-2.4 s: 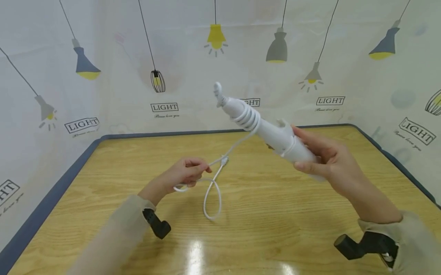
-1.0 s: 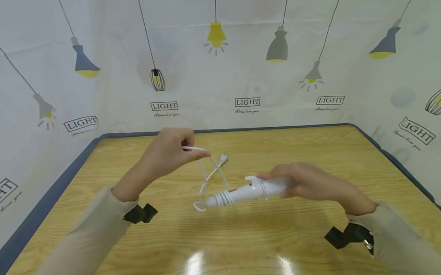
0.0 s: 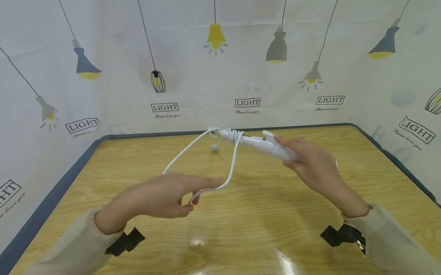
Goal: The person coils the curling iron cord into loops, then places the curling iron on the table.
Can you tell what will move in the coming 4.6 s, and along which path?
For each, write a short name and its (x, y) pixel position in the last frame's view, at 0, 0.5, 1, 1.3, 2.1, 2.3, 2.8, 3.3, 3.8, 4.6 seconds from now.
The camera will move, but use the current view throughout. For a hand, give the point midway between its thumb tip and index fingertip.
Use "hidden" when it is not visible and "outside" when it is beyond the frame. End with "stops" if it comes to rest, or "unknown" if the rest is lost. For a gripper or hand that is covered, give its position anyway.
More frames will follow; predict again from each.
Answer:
white curling iron with cord: (266, 146) (268, 139) (273, 135) (276, 134) (270, 140) (264, 142) (259, 152) (265, 137) stops
left hand: (212, 191) (205, 193) (168, 147) (142, 148) unknown
right hand: (277, 149) (280, 145) (288, 143) (291, 142) (283, 145) (279, 148) (271, 154) (279, 145) stops

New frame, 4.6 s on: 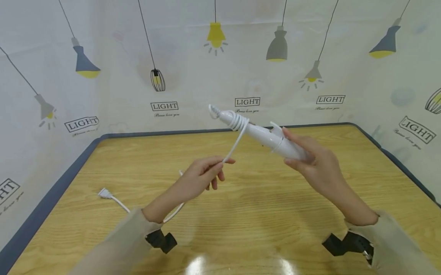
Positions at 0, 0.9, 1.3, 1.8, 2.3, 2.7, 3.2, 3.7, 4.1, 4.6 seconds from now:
white curling iron with cord: (267, 137) (255, 183) (251, 190) (258, 170) (267, 154) (257, 175) (252, 185) (274, 139) (278, 141) (258, 195)
left hand: (231, 162) (207, 161) (211, 170) (223, 188) (248, 173) (248, 154) (252, 157) (240, 194) (226, 172) (204, 153)
right hand: (282, 146) (274, 179) (270, 185) (277, 169) (282, 158) (273, 173) (268, 179) (289, 147) (294, 150) (278, 188)

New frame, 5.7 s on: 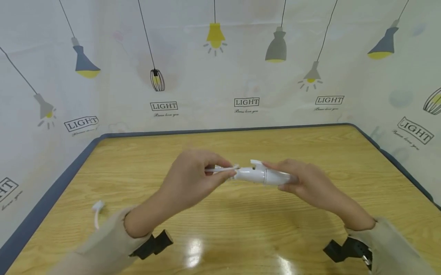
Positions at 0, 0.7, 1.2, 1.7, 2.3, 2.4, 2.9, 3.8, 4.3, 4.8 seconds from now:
white curling iron with cord: (255, 175) (270, 140) (266, 147) (253, 181) (247, 194) (247, 190) (255, 155) (265, 137) (259, 151) (247, 178)
left hand: (234, 171) (234, 174) (228, 169) (214, 161) (220, 152) (221, 153) (234, 159) (235, 166) (221, 168) (215, 147)
right hand: (270, 174) (285, 146) (283, 152) (272, 178) (266, 185) (265, 183) (270, 157) (280, 144) (275, 154) (265, 175)

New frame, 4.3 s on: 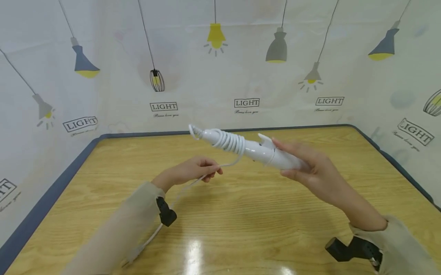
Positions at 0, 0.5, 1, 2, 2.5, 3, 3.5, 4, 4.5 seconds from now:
white curling iron with cord: (259, 152) (248, 179) (249, 178) (258, 153) (260, 158) (249, 191) (246, 203) (247, 181) (258, 148)
left hand: (221, 169) (215, 148) (221, 149) (237, 185) (221, 182) (212, 166) (212, 164) (227, 172) (239, 174)
right hand: (276, 156) (266, 177) (265, 176) (273, 157) (276, 160) (269, 185) (263, 196) (264, 177) (273, 154)

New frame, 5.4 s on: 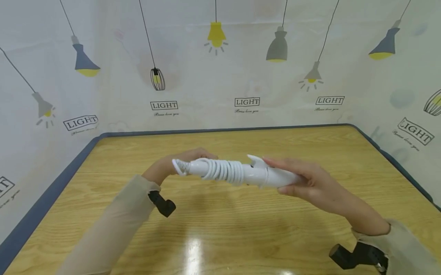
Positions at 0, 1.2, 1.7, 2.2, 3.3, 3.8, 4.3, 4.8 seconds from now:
white curling iron with cord: (252, 175) (247, 197) (249, 167) (254, 154) (242, 204) (235, 203) (236, 197) hidden
left hand: (218, 172) (231, 172) (236, 171) (242, 180) (229, 191) (225, 189) (222, 184) unknown
right hand: (270, 174) (262, 189) (263, 167) (267, 155) (257, 193) (247, 194) (246, 191) unknown

